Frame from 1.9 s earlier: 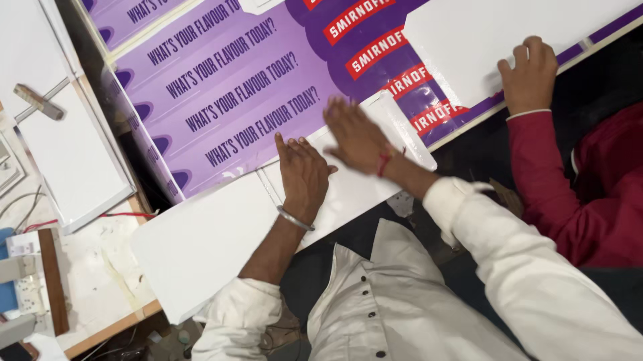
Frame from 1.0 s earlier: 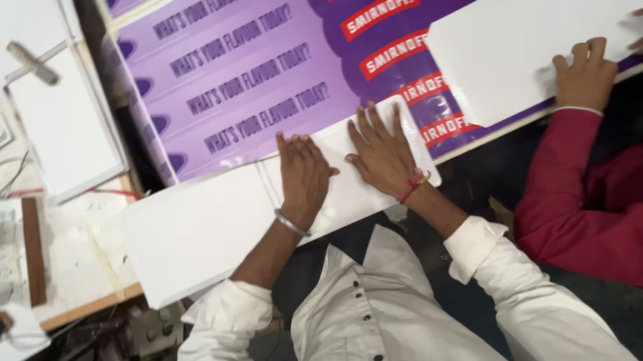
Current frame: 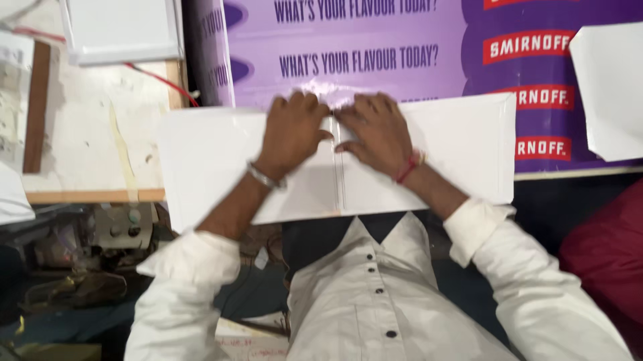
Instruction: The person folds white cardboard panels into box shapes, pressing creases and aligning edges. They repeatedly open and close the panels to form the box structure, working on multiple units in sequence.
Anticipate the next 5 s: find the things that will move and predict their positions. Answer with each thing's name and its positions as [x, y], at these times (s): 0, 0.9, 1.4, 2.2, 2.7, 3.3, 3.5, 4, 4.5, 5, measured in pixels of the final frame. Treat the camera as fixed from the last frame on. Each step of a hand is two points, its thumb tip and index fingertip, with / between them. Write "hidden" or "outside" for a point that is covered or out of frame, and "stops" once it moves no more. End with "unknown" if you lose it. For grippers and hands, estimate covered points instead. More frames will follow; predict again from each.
white two-panel cardboard cover: [338, 162] [339, 169] [341, 171] [363, 184] [364, 174] [368, 171] [366, 174] [370, 171] [367, 180] [371, 181]
left hand: [328, 137]/[323, 113] [315, 148]/[311, 115] [315, 147]/[313, 114] [293, 162]/[284, 132] [281, 172]/[262, 145] [292, 192]/[264, 163] [271, 194]/[249, 162] [272, 181]/[265, 160] [312, 185]/[288, 150] [308, 243]/[299, 243]
right hand: [337, 151]/[337, 114] [350, 150]/[366, 106] [377, 160]/[399, 118] [433, 205]/[404, 188] [354, 194]/[354, 150] [300, 187]/[290, 151] [299, 188]/[292, 151] [299, 181]/[296, 153] [309, 181]/[302, 147] [321, 169]/[307, 131]

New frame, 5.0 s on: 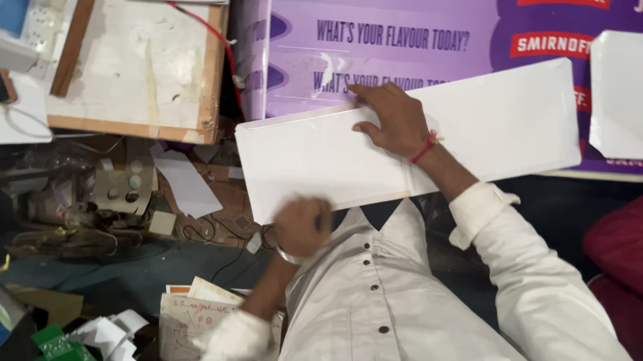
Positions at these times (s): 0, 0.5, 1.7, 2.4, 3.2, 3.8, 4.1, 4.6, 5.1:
white two-panel cardboard cover: [402, 145] [405, 156] [447, 113] [383, 209] [362, 195] [363, 191] [362, 192] [360, 197] [364, 208]
left hand: [330, 199]/[320, 200] [326, 202]/[327, 200] [428, 179]/[454, 166] [356, 276]/[359, 261] [306, 75]/[295, 55] [312, 69]/[297, 45] [313, 69]/[299, 43] [317, 61]/[301, 36] [322, 79]/[315, 65]
right hand: [355, 129]/[351, 87] [466, 166]/[496, 160] [424, 239]/[436, 227] [484, 171]/[488, 168] [398, 70]/[404, 38] [401, 66]/[409, 38] [400, 68]/[411, 37] [403, 75]/[417, 29] [401, 92]/[406, 52]

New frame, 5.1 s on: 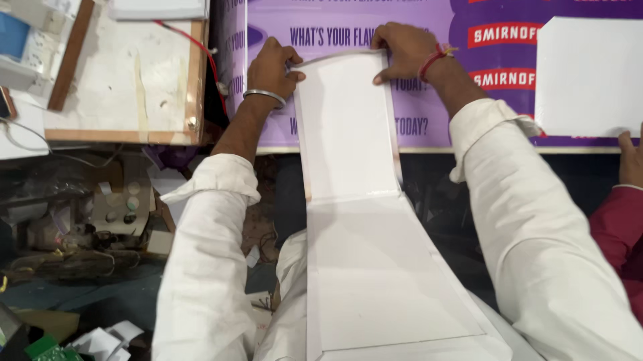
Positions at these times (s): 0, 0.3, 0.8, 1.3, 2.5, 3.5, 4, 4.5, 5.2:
white two-panel cardboard cover: [354, 197] [353, 194] [356, 193] [356, 193] [337, 188] [367, 88] [368, 108] [363, 142] [354, 167]
left hand: [303, 77]/[296, 64] [309, 85]/[296, 57] [343, 98]/[336, 58] [339, 99]/[355, 70] [298, 223]/[308, 208] [301, 109]/[296, 90] [338, 184]/[340, 166] [322, 223]/[320, 199] [299, 88]/[299, 76]
right hand: [377, 83]/[378, 47] [376, 78]/[372, 46] [381, 81]/[374, 47] [379, 79]/[372, 51] [390, 74]/[393, 40] [359, 245]/[364, 220] [403, 192]/[406, 183] [399, 94]/[400, 85] [404, 54]/[413, 38]

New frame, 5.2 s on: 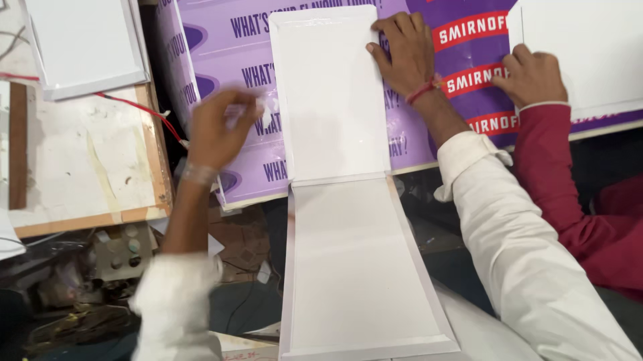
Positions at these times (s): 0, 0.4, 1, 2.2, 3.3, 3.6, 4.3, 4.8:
left hand: [261, 116]/[259, 101] [281, 64]/[271, 28] [285, 62]/[273, 28] [288, 60]/[277, 28] [292, 46]/[274, 48] [289, 44]/[276, 49] [337, 77]/[318, 14] [349, 77]/[340, 40]
right hand: [369, 48]/[376, 29] [368, 52]/[379, 23] [370, 51]/[383, 22] [373, 39]/[387, 23] [375, 52]/[401, 46] [372, 50]/[387, 48] [357, 65]/[362, 30] [343, 63]/[344, 16]

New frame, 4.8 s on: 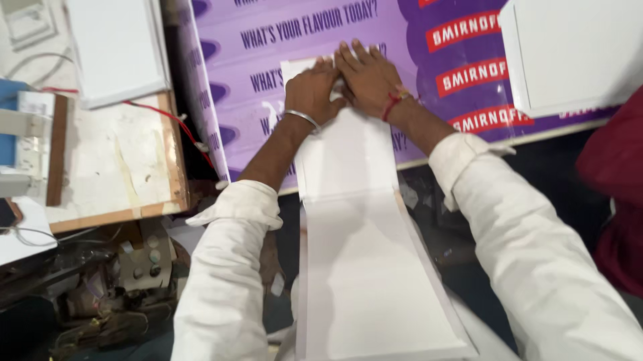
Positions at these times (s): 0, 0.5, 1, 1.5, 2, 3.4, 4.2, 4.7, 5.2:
white two-panel cardboard cover: [350, 196] [347, 192] [351, 192] [348, 195] [347, 191] [333, 129] [328, 126] [333, 119] [339, 138]
left hand: [343, 100]/[334, 70] [335, 91]/[300, 54] [333, 90]/[290, 55] [325, 134]/[292, 98] [276, 188]/[276, 193] [285, 145]/[269, 151] [289, 139]/[272, 147] [284, 157]/[266, 144] [284, 136]/[279, 141]
right hand: [337, 89]/[335, 49] [335, 88]/[349, 45] [350, 82]/[368, 42] [359, 83]/[374, 43] [367, 77]/[376, 50] [344, 89]/[337, 56] [340, 99]/[329, 67] [351, 87]/[361, 38] [372, 92]/[372, 67]

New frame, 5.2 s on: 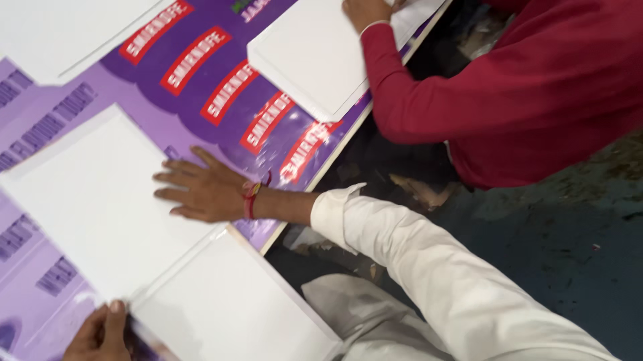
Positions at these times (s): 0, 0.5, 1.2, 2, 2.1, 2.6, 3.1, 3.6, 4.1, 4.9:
white two-panel cardboard cover: [179, 266] [176, 268] [174, 268] [173, 269] [172, 269] [167, 255] [172, 248] [163, 249] [159, 251] outside
left hand: [117, 306]/[117, 312] [118, 296]/[117, 302] [117, 303]/[107, 314] [114, 303]/[106, 315] [113, 303]/[106, 314] [112, 298]/[107, 298] [106, 284]/[101, 283] [95, 293]/[90, 290] [80, 290]/[72, 287] outside
right hand: [174, 213]/[158, 191] [173, 216]/[158, 194] [171, 218]/[155, 195] [171, 216]/[154, 195] [170, 216]/[153, 195] [172, 201]/[153, 182] [172, 200]/[163, 188] [171, 198]/[159, 186] [157, 202]/[149, 190] [152, 213]/[129, 187]

